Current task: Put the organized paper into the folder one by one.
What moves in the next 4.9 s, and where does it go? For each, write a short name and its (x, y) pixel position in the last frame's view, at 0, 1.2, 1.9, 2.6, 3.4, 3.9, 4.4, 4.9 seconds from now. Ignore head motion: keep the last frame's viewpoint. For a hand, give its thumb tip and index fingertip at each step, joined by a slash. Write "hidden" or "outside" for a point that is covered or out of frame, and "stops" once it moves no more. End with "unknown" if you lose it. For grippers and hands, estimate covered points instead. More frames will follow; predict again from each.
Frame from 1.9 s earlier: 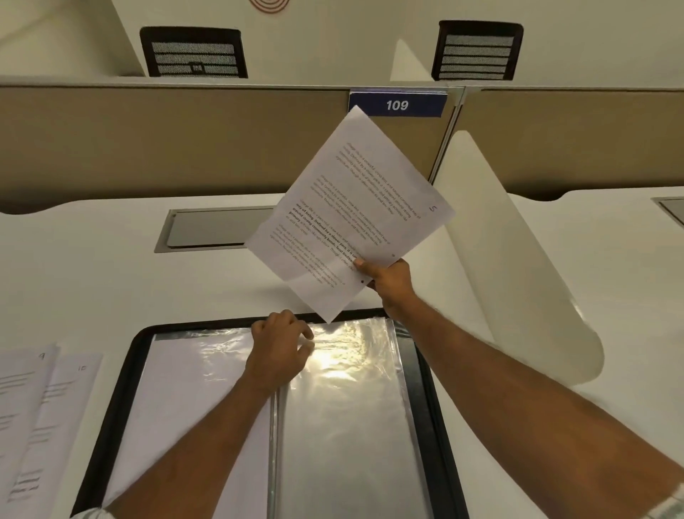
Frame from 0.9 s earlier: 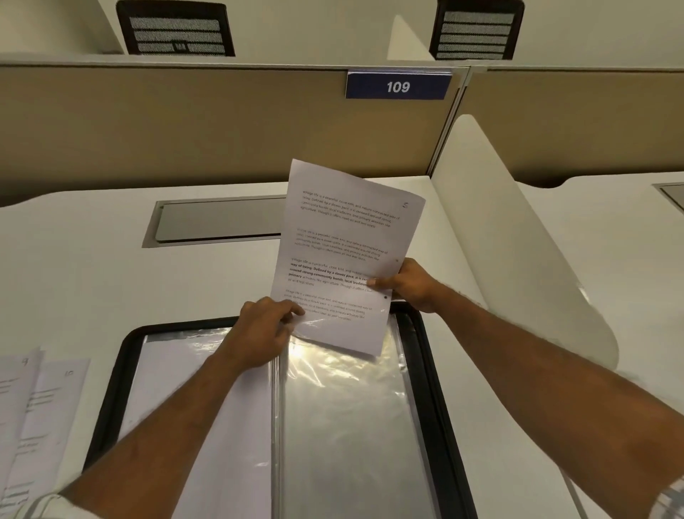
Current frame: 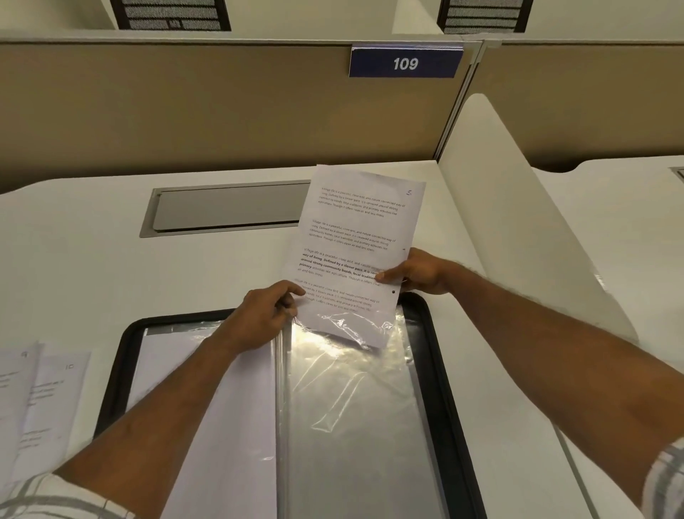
printed paper sheet numbered 5: (355, 255) (354, 269) (342, 285) (341, 323) (347, 390) (352, 427) (358, 439) (356, 434)
clear plastic folder sleeve: (358, 417) (358, 424) (356, 424) (354, 419) (352, 421) (353, 421) (358, 431) (356, 434)
left hand: (292, 310)/(303, 296) (290, 304)/(287, 284) (298, 320)/(295, 317) (304, 315)/(305, 316) (304, 311)/(303, 314) (301, 310)/(302, 315) (309, 354)/(306, 335) (319, 419)/(316, 410)
right hand: (377, 281)/(370, 265) (385, 296)/(372, 279) (376, 275)/(375, 272) (379, 295)/(379, 290) (374, 293)/(374, 288) (377, 315)/(372, 316) (394, 296)/(392, 310) (413, 370)/(404, 395)

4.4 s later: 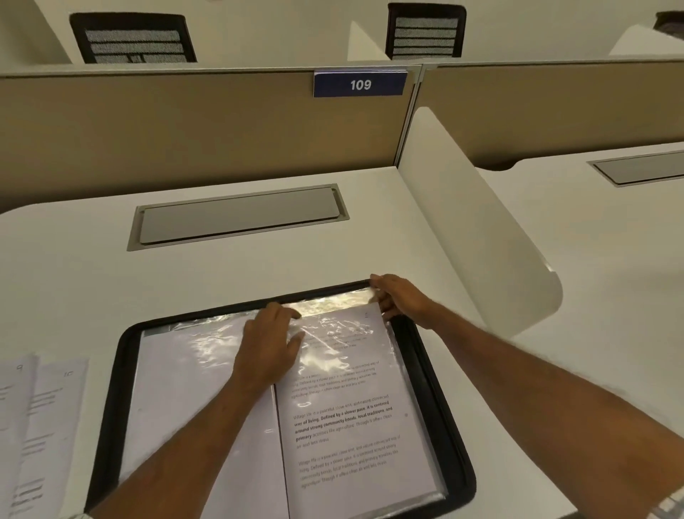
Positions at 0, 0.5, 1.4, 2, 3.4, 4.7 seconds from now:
printed paper sheet numbered 5: (351, 405) (348, 403) (288, 411) (207, 427) stops
clear plastic folder sleeve: (351, 398) (348, 403) (288, 411) (207, 427) stops
left hand: (300, 336)/(296, 319) (315, 388)/(312, 382) (261, 410)/(265, 414) (222, 455)/(176, 420) outside/(8, 483) outside
right hand: (371, 277)/(370, 291) (393, 335)/(387, 359) (336, 421)/(337, 402) (269, 497)/(264, 437) (124, 504)/(158, 413) outside

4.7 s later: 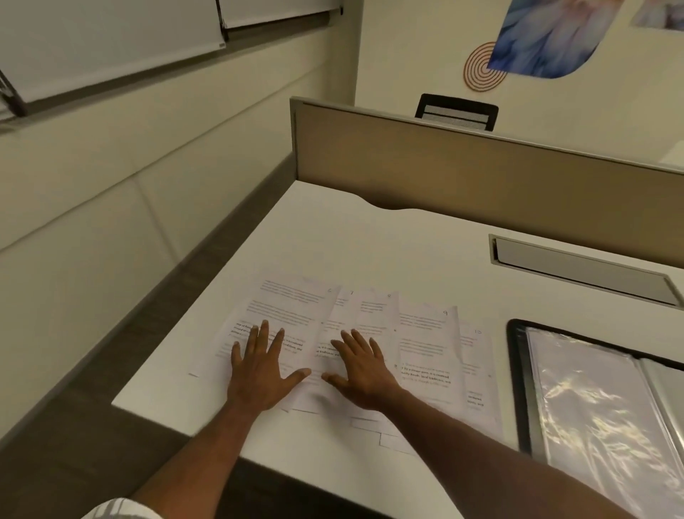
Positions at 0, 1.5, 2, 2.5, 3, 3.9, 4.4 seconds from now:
printed paper sheet numbered 6: (269, 332) (311, 330) (408, 352) (503, 399) (588, 442) (662, 435) outside
left hand: (308, 367)/(279, 326) (289, 335)/(261, 310) (369, 348)/(371, 343) (472, 392)/(472, 381) (592, 447)/(583, 420) (664, 407)/(659, 400) (673, 413)/(672, 394)
right hand: (324, 370)/(334, 337) (351, 336)/(349, 326) (464, 369)/(459, 359) (585, 437)/(577, 422) outside outside outside

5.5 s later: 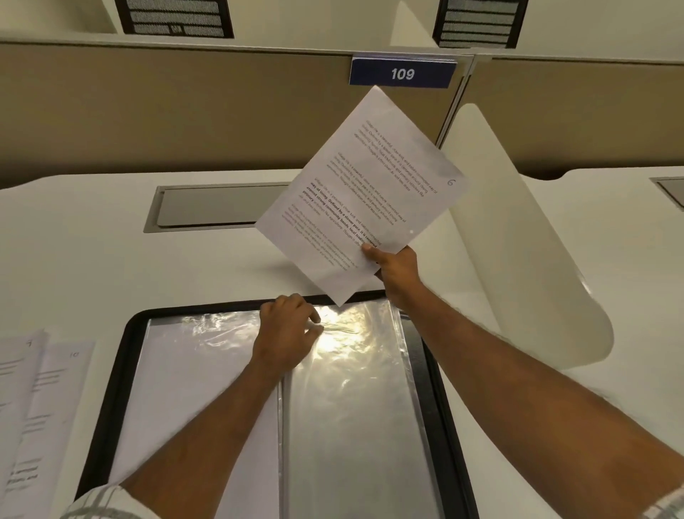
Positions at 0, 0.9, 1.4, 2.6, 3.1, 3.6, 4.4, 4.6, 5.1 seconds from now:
printed paper sheet numbered 6: (361, 196) (352, 247) (339, 258) (335, 266) (334, 272) (332, 298) (339, 350) (340, 351) (344, 403)
left hand: (318, 329)/(314, 326) (302, 313)/(307, 310) (301, 308)/(299, 311) (301, 307)/(294, 316) (302, 304)/(294, 311) (305, 302)/(298, 311) (305, 300)/(305, 304) stops
right hand: (363, 248)/(372, 233) (372, 278)/(369, 263) (361, 280)/(356, 267) (361, 276)/(355, 263) (367, 291)/(357, 276) (365, 286)/(361, 280) (374, 292)/(372, 287) (369, 265)/(369, 264) (369, 302)/(365, 303)

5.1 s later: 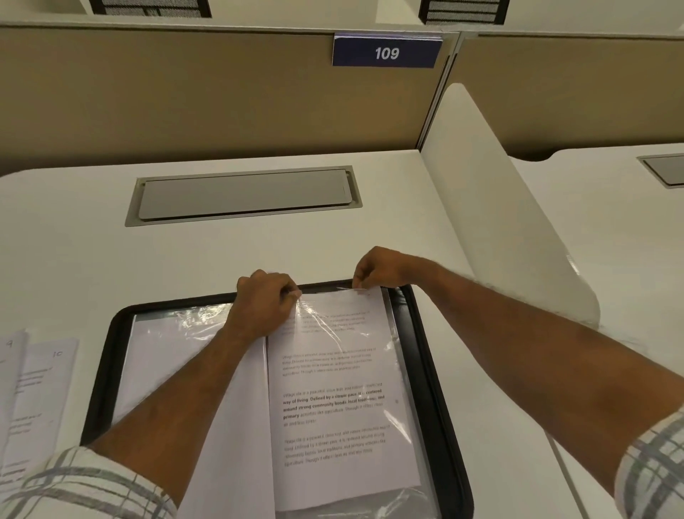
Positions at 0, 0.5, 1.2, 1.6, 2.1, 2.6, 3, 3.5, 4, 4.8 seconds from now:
printed paper sheet numbered 6: (338, 391) (345, 413) (350, 403) (341, 424) (297, 418) (193, 445) (196, 439) stops
clear plastic folder sleeve: (342, 396) (345, 408) (350, 403) (341, 424) (297, 418) (193, 445) (196, 439) stops
left hand: (296, 288)/(295, 292) (297, 299)/(294, 287) (335, 435)/(337, 414) (364, 454)/(359, 441) (286, 477)/(279, 450) outside outside outside/(61, 516) outside outside
right hand: (361, 289)/(356, 290) (372, 274)/(365, 276) (406, 361)/(397, 366) (408, 438)/(383, 440) outside/(334, 471) outside/(252, 475) outside/(220, 461) outside/(158, 474) outside/(93, 464) outside

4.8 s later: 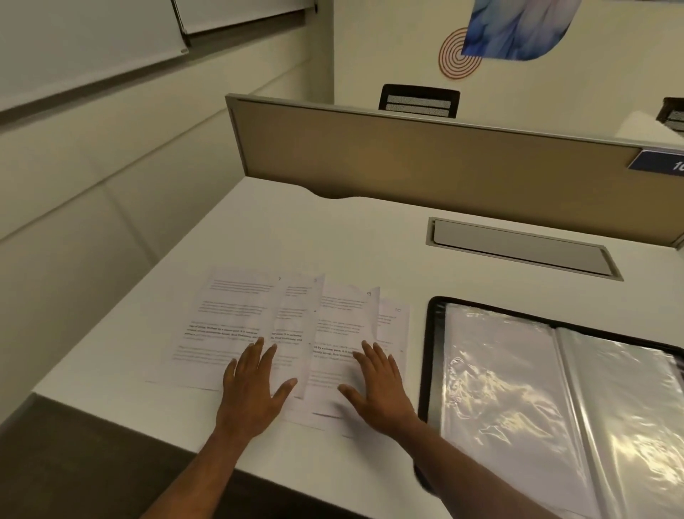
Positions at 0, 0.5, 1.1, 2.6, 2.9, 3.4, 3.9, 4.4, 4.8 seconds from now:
printed paper sheet numbered 7: (224, 326) (224, 326) (224, 326) (383, 353) (438, 373) (492, 398) (507, 387) (555, 395) (599, 398)
left hand: (295, 376)/(273, 348) (229, 349)/(231, 340) (228, 356)/(232, 351) (324, 343)/(315, 320) (381, 364)/(378, 354) (448, 396)/(447, 390) (478, 387)/(480, 369) (523, 388)/(524, 374) (578, 402)/(580, 388)
right hand: (341, 383)/(353, 346) (257, 358)/(277, 327) (237, 348)/(260, 324) (423, 411)/(420, 399) (491, 438)/(483, 423) (563, 461)/(559, 447) (581, 443)/(578, 432) (629, 409)/(624, 424) (673, 420)/(653, 401)

